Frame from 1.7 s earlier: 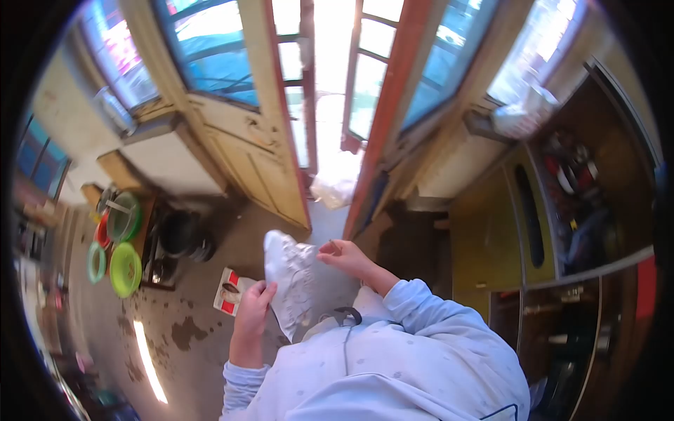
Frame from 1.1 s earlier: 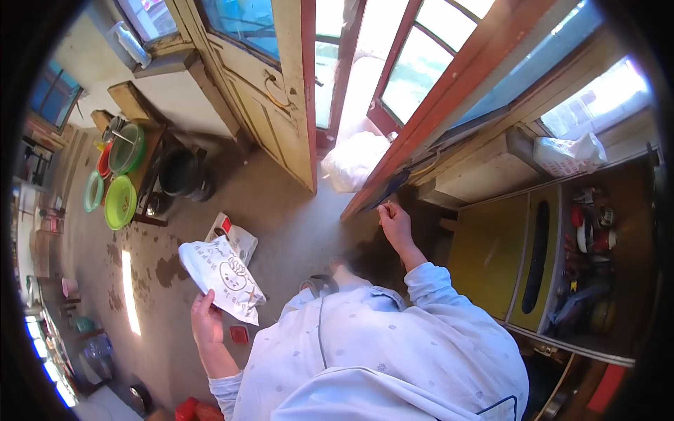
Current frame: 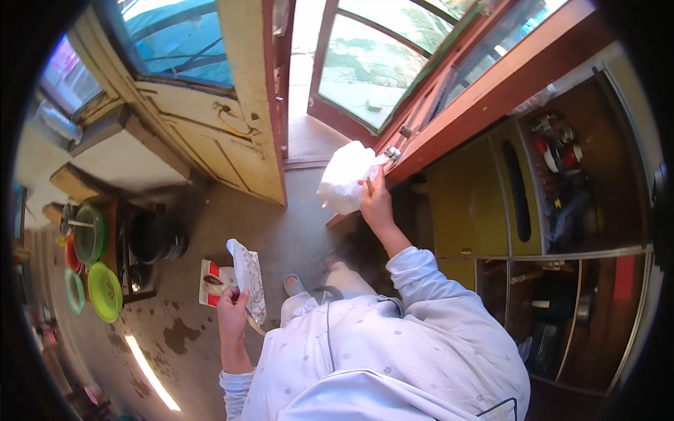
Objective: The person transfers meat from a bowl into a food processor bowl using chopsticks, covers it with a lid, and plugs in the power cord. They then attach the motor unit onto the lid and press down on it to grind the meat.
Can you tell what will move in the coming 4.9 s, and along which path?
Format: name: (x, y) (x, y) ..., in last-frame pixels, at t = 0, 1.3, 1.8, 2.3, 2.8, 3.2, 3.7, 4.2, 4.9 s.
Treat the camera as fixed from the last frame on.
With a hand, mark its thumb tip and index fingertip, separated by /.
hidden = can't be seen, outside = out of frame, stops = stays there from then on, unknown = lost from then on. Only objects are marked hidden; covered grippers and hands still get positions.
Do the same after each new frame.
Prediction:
white printed packet: (249, 282) (309, 246) (364, 343) outside outside outside outside outside hidden
knotted white plastic bag: (349, 177) (348, 277) (366, 398) outside outside outside outside outside outside
wooden door with glass pane and red edge: (453, 126) (416, 95) (416, 95) (416, 95) hidden hidden hidden hidden hidden
pair of wooden chopsticks: (370, 187) (339, 262) (378, 375) outside outside outside hidden hidden outside
left hand: (246, 290)/(245, 292) (299, 254)/(296, 253) (347, 356)/(351, 356) outside outside outside outside outside (514, 418)/(517, 411)
right hand: (364, 186)/(378, 167) (332, 258)/(331, 267) (353, 389)/(356, 380) outside outside outside outside outside outside

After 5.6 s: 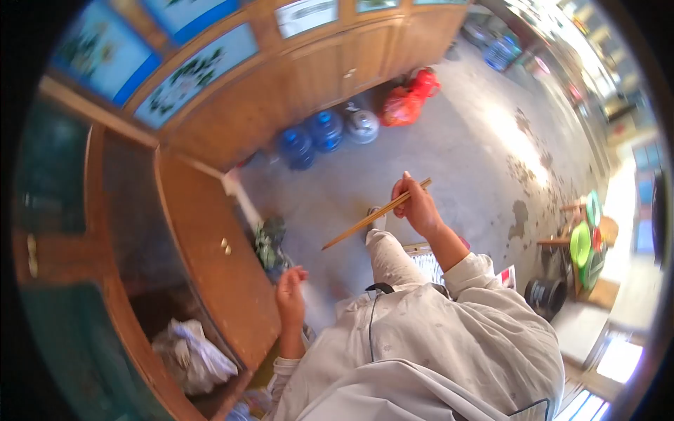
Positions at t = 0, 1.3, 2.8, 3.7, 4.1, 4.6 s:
pair of wooden chopsticks: (377, 214) (576, 112) (564, 32) (541, 13) (541, 15) (554, 23)
pink fly swatter: hidden (555, 9) (537, 20) (529, 24) stops
left hand: (293, 274)/(301, 269) (537, 45)/(537, 47) (547, 35)/(547, 36) (542, 19)/(541, 19) (530, 12)/(528, 15) (531, 11)/(530, 12)
right hand: (407, 174)/(397, 198) (586, 120)/(581, 118) (569, 33)/(567, 34) (541, 11)/(541, 12) (542, 13)/(542, 15) (558, 22)/(557, 23)

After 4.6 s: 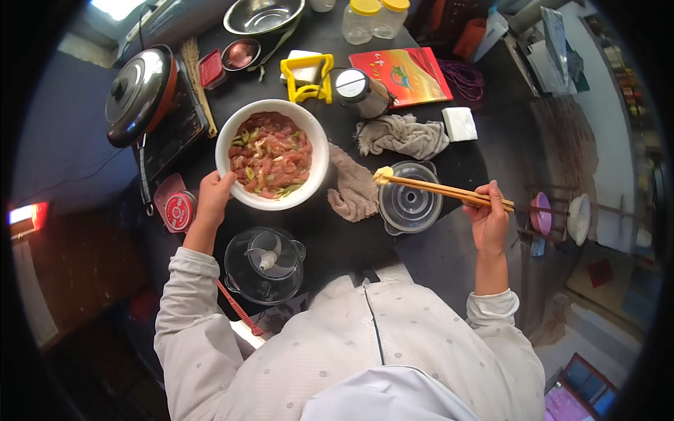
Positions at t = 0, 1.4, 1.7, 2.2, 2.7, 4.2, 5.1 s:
pair of wooden chopsticks: (448, 192) (484, 253) (472, 296) (452, 279) (444, 235) (425, 253) (271, 364)
white bowl with fruit print: (272, 154) (421, 269) (408, 270) (392, 270) (401, 271) (390, 279) (250, 345)
raw meat pieces with scallion: (271, 155) (413, 265) (407, 275) (389, 273) (396, 270) (387, 280) (246, 351)
left hand: (233, 174)/(238, 174) (384, 308)/(386, 302) (378, 310)/(380, 303) (366, 308)/(369, 303) (373, 311)/(376, 307) (365, 323)/(368, 315) (253, 375)/(253, 369)
right hand: (497, 185)/(481, 191) (502, 251)/(486, 246) (498, 287)/(486, 285) (492, 255)/(475, 262) (463, 219)/(446, 224) (444, 229)/(429, 237) (287, 367)/(275, 362)

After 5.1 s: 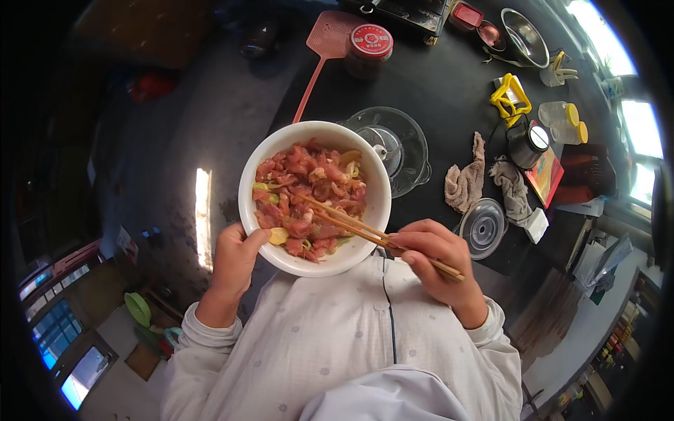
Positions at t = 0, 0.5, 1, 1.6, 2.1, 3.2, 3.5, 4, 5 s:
pair of wooden chopsticks: (379, 238) (410, 190) (442, 193) (424, 187) (442, 210) (436, 186) (456, 160) (434, 179) (450, 205)
white bowl with fruit print: (315, 198) (314, 193) (313, 187) (312, 193) (312, 189) (308, 191) (310, 191) (321, 187) (331, 189)
raw meat pieces with scallion: (310, 199) (329, 182) (345, 169) (349, 174) (344, 171) (366, 155) (338, 166) (379, 155) (399, 156)
left hand: (266, 231)/(271, 225) (263, 222)/(268, 222) (262, 216)/(266, 220) (262, 221)/(267, 224) (262, 219)/(266, 218) (260, 218)/(262, 219) (261, 217)/(263, 217) (270, 210)/(272, 213) (283, 213)/(283, 218)
right hand: (400, 255)/(395, 240) (421, 200)/(418, 189) (467, 199)/(461, 194) (428, 200)/(429, 189) (454, 210)/(450, 206) (441, 194)/(441, 188) (464, 165)/(460, 163) (435, 193)/(436, 183) (451, 214)/(455, 208)

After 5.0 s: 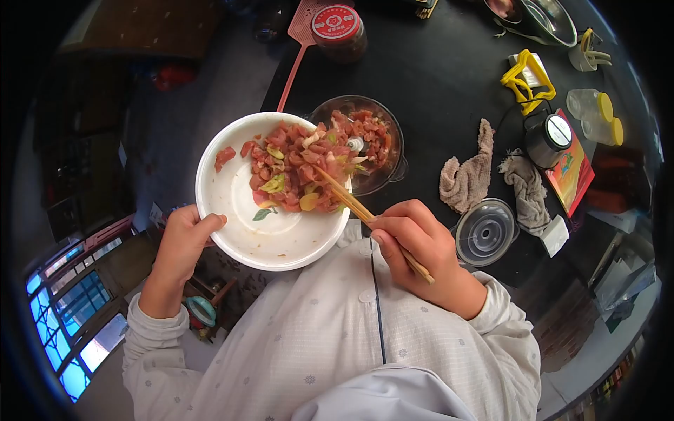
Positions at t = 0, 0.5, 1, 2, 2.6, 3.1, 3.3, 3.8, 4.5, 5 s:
pair of wooden chopsticks: (373, 222) (405, 219) (401, 209) (424, 205) (380, 203) (416, 213) (374, 216) (433, 191) (371, 176) (272, 205)
white bowl with fruit print: (273, 192) (282, 189) (284, 184) (282, 183) (286, 189) (284, 187) (284, 191) (272, 189) (260, 192) (259, 191)
raw meat pieces with scallion: (298, 168) (308, 165) (317, 158) (311, 152) (326, 154) (361, 140) stops
left hand: (222, 216)/(227, 219) (224, 215)/(231, 213) (228, 209)/(234, 211) (225, 206)/(231, 207) (229, 211)/(235, 207) (226, 213)/(232, 209) (227, 217)/(232, 213) (218, 214)/(223, 212) (211, 221)/(217, 220) (213, 215)/(219, 216)
right hand: (374, 232)/(377, 226) (421, 223)/(421, 222) (402, 218)/(407, 212) (439, 210)/(439, 208) (376, 209)/(379, 201) (429, 213)/(426, 212) (372, 222)/(374, 217) (447, 189)/(444, 190) (371, 166)/(374, 169) (290, 217)/(286, 211)

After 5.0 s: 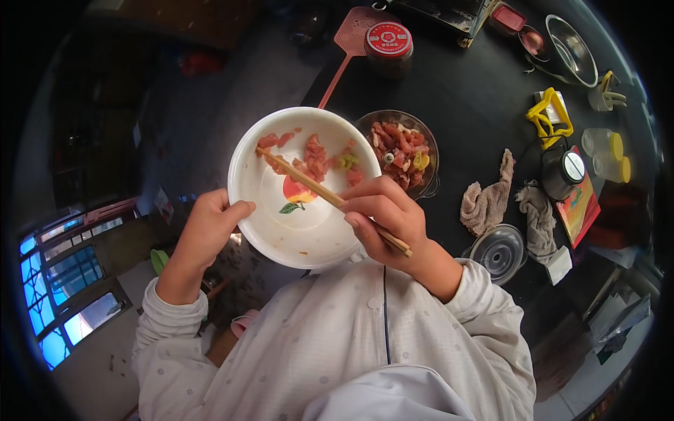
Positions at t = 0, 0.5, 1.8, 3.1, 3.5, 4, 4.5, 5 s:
pair of wooden chopsticks: (333, 200) (365, 215) (396, 213) (389, 186) (357, 207) (374, 199) (373, 209) (562, 216)
white bowl with fruit print: (303, 187) (303, 182) (298, 175) (283, 184) (285, 184) (270, 177) (268, 175) (439, 106)
left hand: (251, 203)/(255, 206) (249, 195)/(252, 201) (244, 181)/(244, 186) (229, 197)/(231, 203) (232, 194)/(235, 195) (220, 187)/(224, 188) (217, 184)/(222, 184) (369, 94)/(374, 82)
right hand: (348, 214)/(347, 207) (374, 220)/(373, 217) (394, 221)/(400, 216) (392, 189)/(394, 185) (361, 215)/(360, 212) (385, 208)/(388, 211) (396, 224)/(391, 227) (574, 261)/(564, 245)

